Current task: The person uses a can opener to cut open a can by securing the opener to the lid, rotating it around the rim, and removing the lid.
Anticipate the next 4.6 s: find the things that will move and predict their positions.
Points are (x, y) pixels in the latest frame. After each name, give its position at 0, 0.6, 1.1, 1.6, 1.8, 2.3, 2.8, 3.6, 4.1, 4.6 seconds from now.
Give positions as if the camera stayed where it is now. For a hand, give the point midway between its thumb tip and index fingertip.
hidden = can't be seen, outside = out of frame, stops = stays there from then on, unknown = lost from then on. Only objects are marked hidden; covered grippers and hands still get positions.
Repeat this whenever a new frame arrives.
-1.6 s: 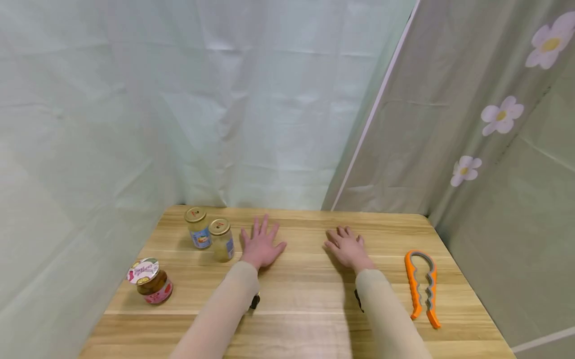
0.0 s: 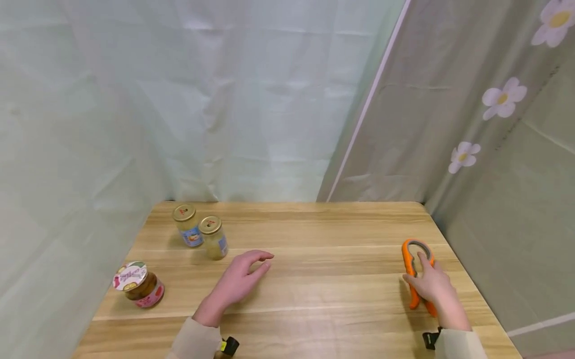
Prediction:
orange and gray jar opener: (420, 273) (419, 273) (419, 272) (415, 275) (411, 274) (408, 270) (400, 257) (365, 236) (348, 238) (338, 240)
left hand: (262, 261) (254, 256) (246, 252) (242, 249) (244, 250) (245, 251) (236, 247) (211, 235) (181, 230) (189, 237)
right hand: (403, 263) (406, 272) (410, 279) (408, 293) (411, 294) (410, 292) (398, 279) (362, 258) (349, 257) (339, 256)

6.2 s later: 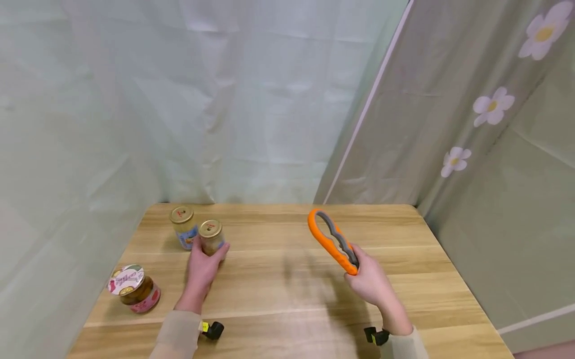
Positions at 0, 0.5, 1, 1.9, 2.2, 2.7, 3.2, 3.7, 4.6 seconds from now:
orange and gray jar opener: (336, 244) (338, 245) (338, 244) (320, 229) (305, 230) (291, 236) (287, 239) stops
small glass jar with blue label: (214, 242) (212, 243) (212, 243) (259, 242) (279, 246) (284, 253) (286, 256) stops
gold metal jar lid: (210, 228) (209, 230) (209, 230) (259, 229) (281, 230) (288, 237) stops
left hand: (205, 237) (208, 238) (207, 237) (257, 238) (279, 244) (285, 255) stops
right hand: (336, 262) (338, 261) (340, 266) (332, 238) (320, 236) (306, 239) (303, 239) (302, 248) (305, 249)

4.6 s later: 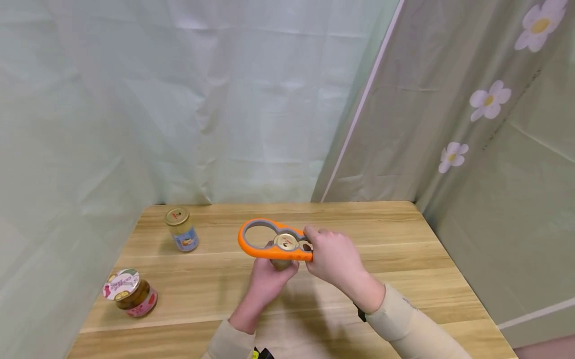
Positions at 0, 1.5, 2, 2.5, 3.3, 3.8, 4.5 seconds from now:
orange and gray jar opener: (281, 242) (284, 249) (287, 255) (289, 267) (291, 271) (292, 269) (312, 254)
small glass jar with blue label: (282, 259) (285, 264) (287, 267) (287, 274) (287, 276) (287, 275) (294, 274)
gold metal jar lid: (286, 241) (289, 248) (292, 253) (296, 261) (297, 266) (300, 263) (318, 252)
left hand: (285, 255) (290, 261) (293, 266) (296, 274) (300, 278) (300, 279) (299, 283)
right hand: (302, 249) (303, 247) (307, 250) (310, 254) (312, 255) (311, 254) (328, 254)

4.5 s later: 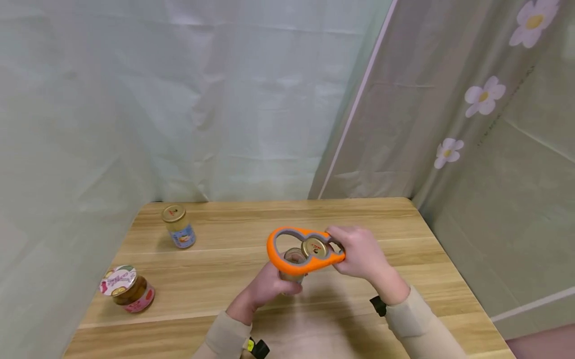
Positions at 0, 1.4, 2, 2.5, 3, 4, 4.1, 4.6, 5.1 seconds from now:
orange and gray jar opener: (309, 249) (340, 240) (341, 241) (341, 241) (341, 242) (339, 242) (338, 244) (328, 246) (327, 246)
small glass jar with blue label: (291, 269) (304, 230) (311, 224) stops
gold metal jar lid: (314, 247) (345, 240) (345, 241) (345, 241) (345, 242) (343, 242) (341, 244) (331, 247) (330, 246)
left hand: (296, 278) (307, 230) (311, 223) (310, 223) (307, 224) (289, 225) (282, 225) (269, 228) (284, 242)
right hand: (324, 249) (351, 250) (352, 250) (351, 252) (352, 252) (347, 253) (346, 254) (335, 256) (333, 252)

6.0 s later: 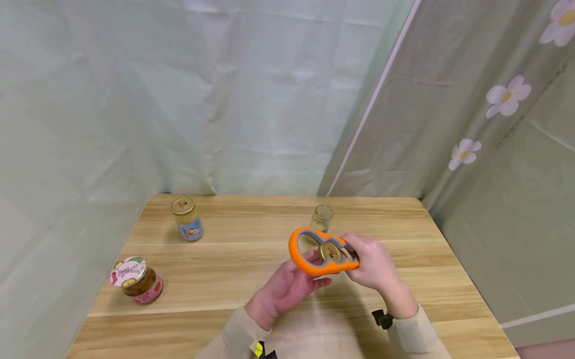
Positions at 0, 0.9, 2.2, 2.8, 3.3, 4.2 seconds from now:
orange and gray jar opener: (326, 252) (320, 261) (322, 264) (328, 261) (334, 260) (337, 263)
gold metal jar lid: (331, 252) (325, 260) (328, 262) (322, 258) (318, 260) hidden
left hand: (312, 252) (314, 254) (319, 264) (317, 262) (313, 261) unknown
right hand: (334, 255) (328, 258) (328, 256) (332, 255) (340, 257) (343, 264)

